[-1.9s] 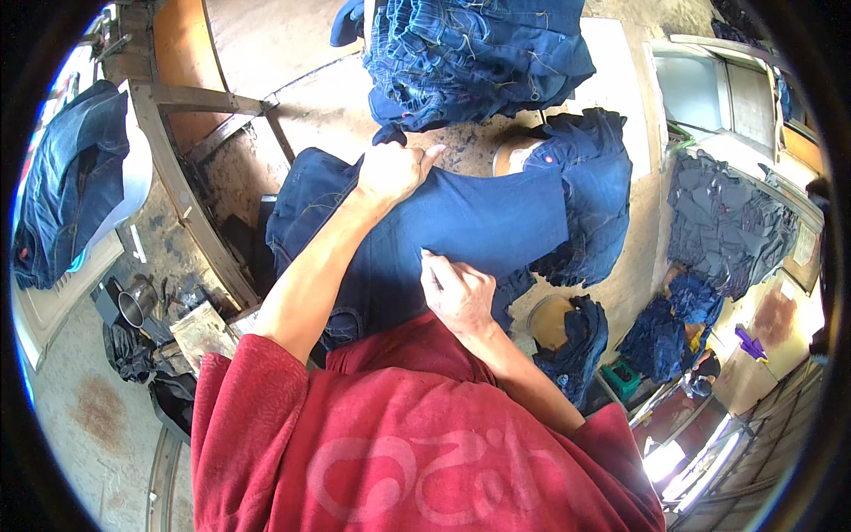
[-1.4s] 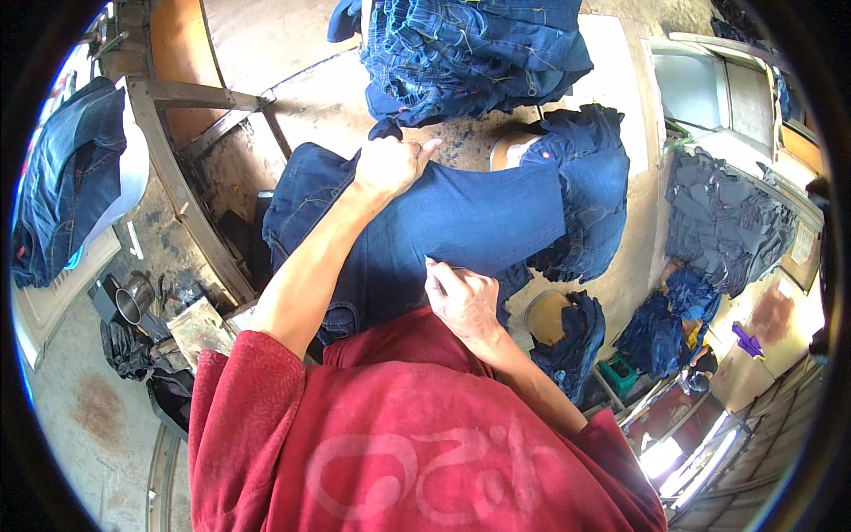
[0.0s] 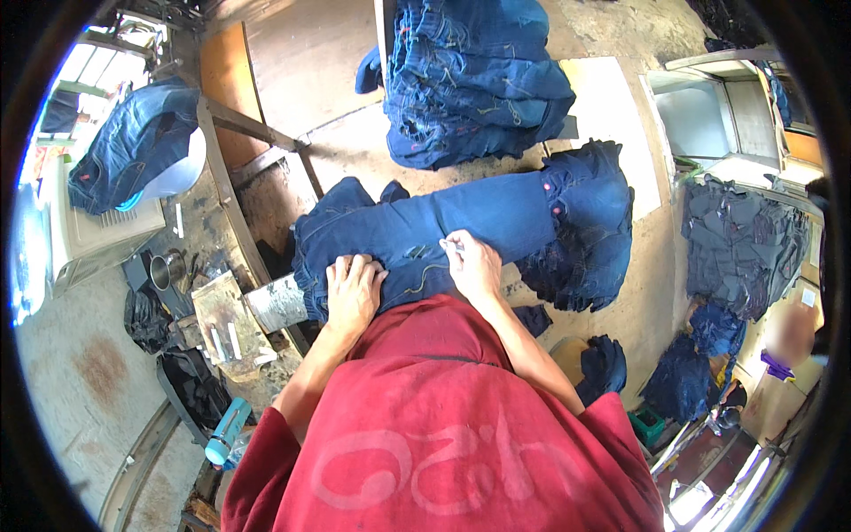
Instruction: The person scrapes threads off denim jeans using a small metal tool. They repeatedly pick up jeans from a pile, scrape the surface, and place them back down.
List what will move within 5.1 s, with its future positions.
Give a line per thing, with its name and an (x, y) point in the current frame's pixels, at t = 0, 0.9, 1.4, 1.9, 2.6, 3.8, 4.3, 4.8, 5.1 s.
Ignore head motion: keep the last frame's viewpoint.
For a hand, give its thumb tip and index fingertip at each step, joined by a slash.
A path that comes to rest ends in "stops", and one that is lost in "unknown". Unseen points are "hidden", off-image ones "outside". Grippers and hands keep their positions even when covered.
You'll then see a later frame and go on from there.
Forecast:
blue denim jeans: (415, 237) (425, 241) (425, 239) (425, 237) (429, 238) (454, 224) (668, 128) outside outside
small metal scraping tool: (455, 246) (460, 251) (460, 249) (457, 255) (445, 283) (588, 212) (590, 219) (592, 225) (580, 249)
left hand: (383, 276)/(377, 269) (408, 276)/(413, 282) (428, 279)/(429, 291) (428, 281)/(427, 289) (404, 318)/(406, 257) (332, 212)/(316, 213) (645, 31)/(640, 34) (329, 40)/(315, 39) (507, 159)/(513, 158)
right hand: (444, 242)/(452, 241) (434, 258)/(439, 262) (435, 261)/(441, 265) (432, 265)/(440, 267) (448, 282)/(460, 274) (573, 196)/(581, 209) (780, 212)/(776, 219) (575, 238)/(592, 230) (573, 258)/(584, 249)

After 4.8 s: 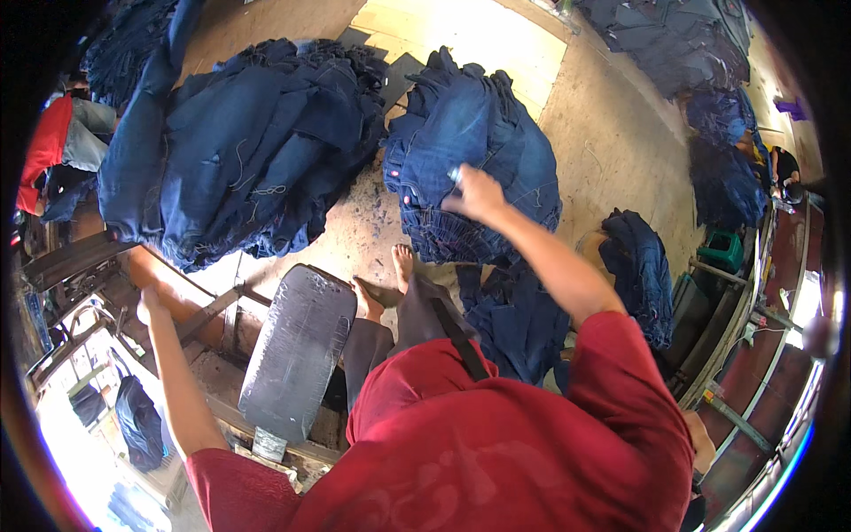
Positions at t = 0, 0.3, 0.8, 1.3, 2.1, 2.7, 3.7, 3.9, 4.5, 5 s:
blue denim jeans: (459, 153) (457, 152) (429, 193) (317, 307) (327, 316) (331, 309) (319, 285) (323, 276) (316, 319) (305, 348)
small metal scraping tool: (455, 174) (464, 209) (396, 280) (395, 274) (403, 244) (557, 129) (519, 85) (441, 97) (244, 351) (274, 347)
left hand: (154, 270)/(150, 273) (284, 249)/(291, 239) (342, 217)/(361, 205) (257, 383)/(262, 367) (229, 405)/(213, 423) (405, 297)/(388, 257) (268, 370)/(235, 369) (387, 300)/(349, 264) (401, 288)/(372, 264) (286, 409)/(247, 404)
right hand: (447, 205)/(461, 179) (464, 224)/(467, 206) (389, 286)/(389, 277) (366, 287)/(383, 269) (392, 195)/(386, 203) (550, 78)/(544, 66) (478, 65)/(486, 69) (376, 85)/(402, 95) (240, 347)/(230, 348) (382, 216)/(400, 208)

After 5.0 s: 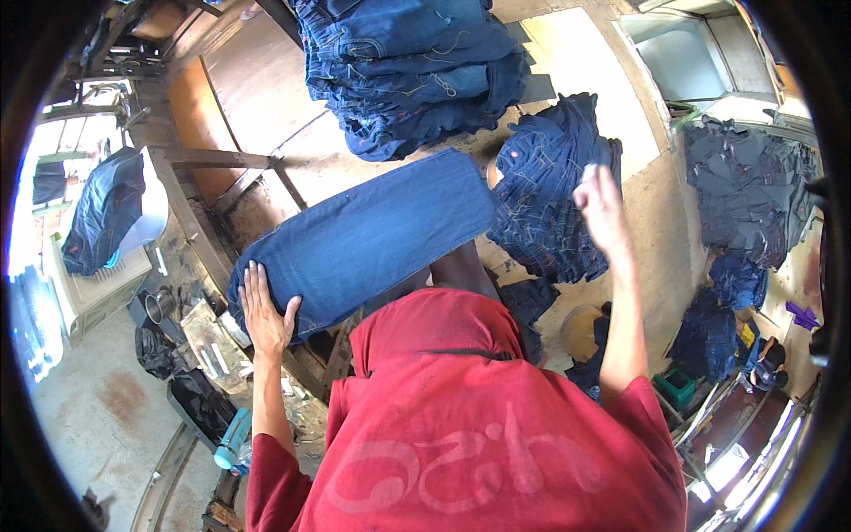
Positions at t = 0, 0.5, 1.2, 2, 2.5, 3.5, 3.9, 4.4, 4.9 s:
blue denim jeans: (366, 239) (386, 237) (381, 237) (375, 241) (381, 244) (365, 233) (378, 236) (363, 251) (371, 241)
small metal scraping tool: (404, 205) (398, 224) (405, 239) (394, 199) (401, 206) (514, 204) (548, 194) (526, 161) (319, 238)
left hand: (300, 291)/(259, 260) (424, 176)/(389, 179) (420, 150)/(392, 167) (418, 149)/(395, 161) (417, 150)/(393, 169) (372, 156)/(354, 162) (331, 288)/(324, 259) (331, 229)/(313, 225) (331, 225)/(324, 212)
right hand: (577, 173)/(578, 177) (406, 236)/(401, 225) (407, 239)/(403, 231) (398, 210)/(396, 202) (402, 214)/(404, 218) (492, 199)/(495, 207) (528, 178)/(525, 194) (517, 170)/(522, 173) (323, 250)/(321, 244)

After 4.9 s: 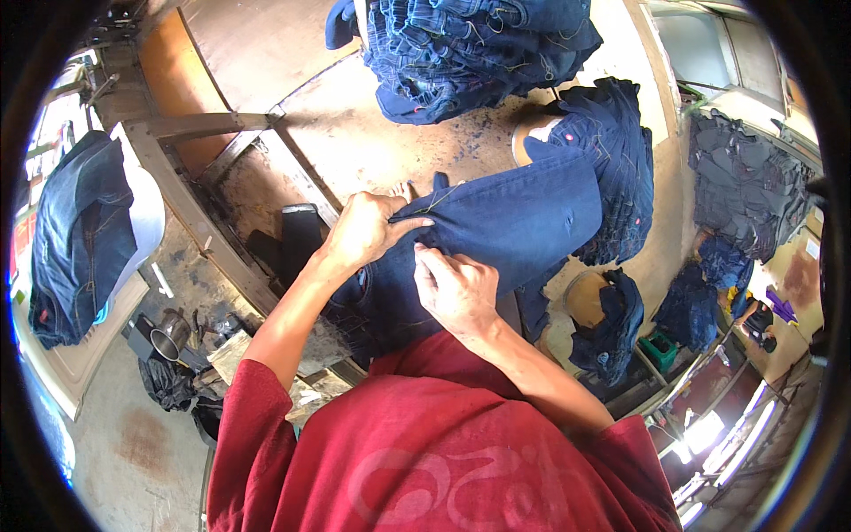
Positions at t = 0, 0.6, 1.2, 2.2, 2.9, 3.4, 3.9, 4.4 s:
small metal scraping tool: (419, 247) (425, 257) (425, 257) (431, 254) (434, 260) (436, 264) (439, 258) (436, 257)
right hand: (425, 264)/(423, 256) (425, 266)/(427, 261) (426, 265)/(426, 261) (431, 264)/(431, 258) (435, 275)/(435, 267) (438, 272)/(438, 269) (441, 271)/(440, 269) (437, 270)/(437, 261)

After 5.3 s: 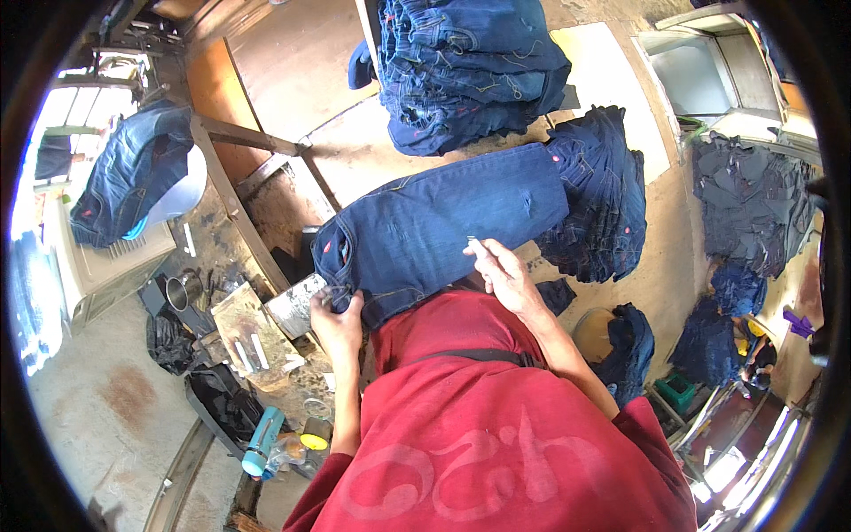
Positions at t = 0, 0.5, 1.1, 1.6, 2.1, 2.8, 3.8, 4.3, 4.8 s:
blue denim jeans: (432, 229) (444, 225) (433, 234) (436, 233) (431, 229) (424, 234) (419, 238) (438, 227) (443, 215)
small metal scraping tool: (473, 243) (503, 223) (433, 279) (425, 286) (396, 284) (423, 264) (411, 277) (532, 199) (529, 210)
left hand: (358, 295)/(331, 288) (391, 253)/(403, 246) (395, 309)/(397, 284) (396, 310)/(398, 284) (390, 298)/(387, 271) (391, 313)/(391, 277) (387, 321)/(389, 276) (406, 247)/(397, 248) (469, 227)/(463, 228)
right hand: (475, 254)/(465, 250) (506, 234)/(500, 229) (428, 290)/(440, 291) (435, 285)/(447, 290) (397, 283)/(416, 288) (428, 271)/(438, 262) (423, 269)/(426, 259) (515, 207)/(527, 192) (527, 204)/(531, 202)

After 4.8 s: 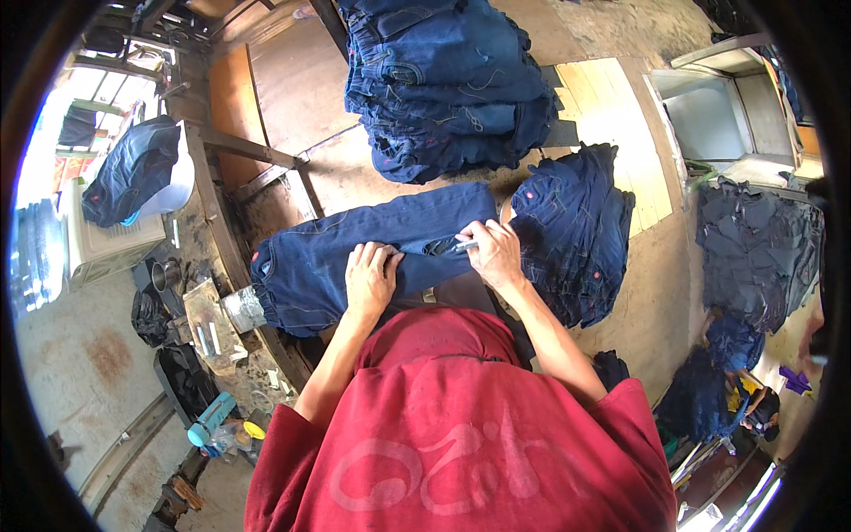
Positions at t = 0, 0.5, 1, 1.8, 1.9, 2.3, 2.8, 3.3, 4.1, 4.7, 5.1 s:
blue denim jeans: (379, 242) (378, 242) (379, 247) (380, 248) (380, 249) (384, 249) (387, 246) (387, 253) (440, 219) (388, 249) (354, 261)
small metal scraping tool: (465, 245) (460, 240) (478, 245) (472, 254) (467, 256) (466, 258) (486, 253) (524, 252) (464, 312) (354, 319) (415, 281)
left hand: (399, 257)/(393, 256) (399, 263)/(393, 260) (449, 269)/(445, 254) (422, 262)/(424, 271) (416, 268)/(419, 276) (423, 266)/(422, 274) (347, 281)/(346, 277) (294, 234)/(279, 225) (455, 237)/(464, 236) (316, 294)/(327, 284) (258, 279)/(237, 263)
right hand: (464, 239)/(468, 237) (439, 241)/(440, 249) (456, 244)/(472, 256) (455, 257)/(468, 266) (454, 258)/(467, 268) (451, 262)/(463, 269) (475, 250)/(479, 261) (508, 237)/(504, 247) (433, 307)/(460, 306) (344, 342)/(349, 320) (415, 287)/(419, 287)

